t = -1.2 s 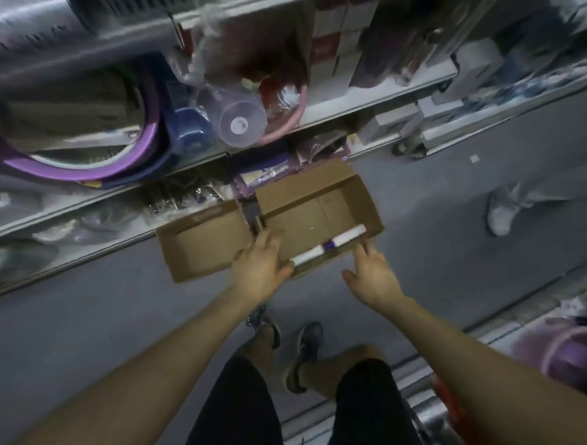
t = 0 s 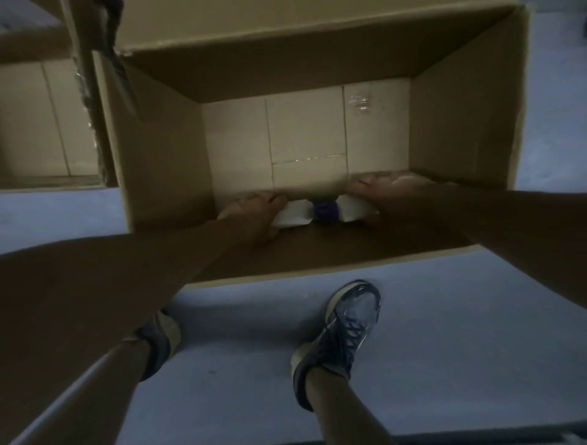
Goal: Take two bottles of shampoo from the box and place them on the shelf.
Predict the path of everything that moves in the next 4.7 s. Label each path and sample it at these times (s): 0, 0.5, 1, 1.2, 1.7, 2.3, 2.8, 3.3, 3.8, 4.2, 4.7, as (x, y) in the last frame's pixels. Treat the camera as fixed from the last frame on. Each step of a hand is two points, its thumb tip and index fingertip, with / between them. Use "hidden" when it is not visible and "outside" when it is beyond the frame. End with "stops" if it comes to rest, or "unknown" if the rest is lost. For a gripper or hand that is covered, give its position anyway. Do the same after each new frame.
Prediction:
white shampoo bottle with blue pump: (273, 214) (278, 204) (229, 182) outside hidden hidden hidden hidden hidden hidden hidden
white shampoo bottle with blue pump: (369, 207) (366, 181) (396, 142) hidden hidden hidden hidden hidden hidden hidden hidden
left hand: (279, 230)/(283, 196) (285, 222)/(282, 191) (240, 207)/(226, 175) (33, 188)/(49, 53) unknown
right hand: (366, 223)/(343, 185) (360, 198)/(361, 167) (370, 191)/(399, 124) unknown

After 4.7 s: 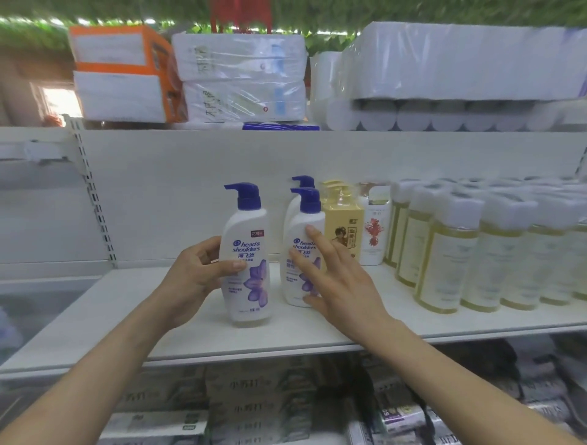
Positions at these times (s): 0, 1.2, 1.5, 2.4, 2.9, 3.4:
white shampoo bottle with blue pump: (246, 261) (245, 259) (242, 257) (301, 254) (307, 248) (306, 247)
white shampoo bottle with blue pump: (304, 252) (301, 234) (303, 234) stops
left hand: (246, 260)/(246, 237) (244, 262)/(244, 239) (241, 259)/(240, 237) (306, 273)/(294, 238) (312, 270)/(303, 239) (311, 271)/(305, 247)
right hand: (311, 295)/(300, 247) (310, 266)/(287, 245) (316, 268)/(293, 250) (314, 280)/(314, 261) (316, 269)/(315, 251) (315, 271)/(312, 254)

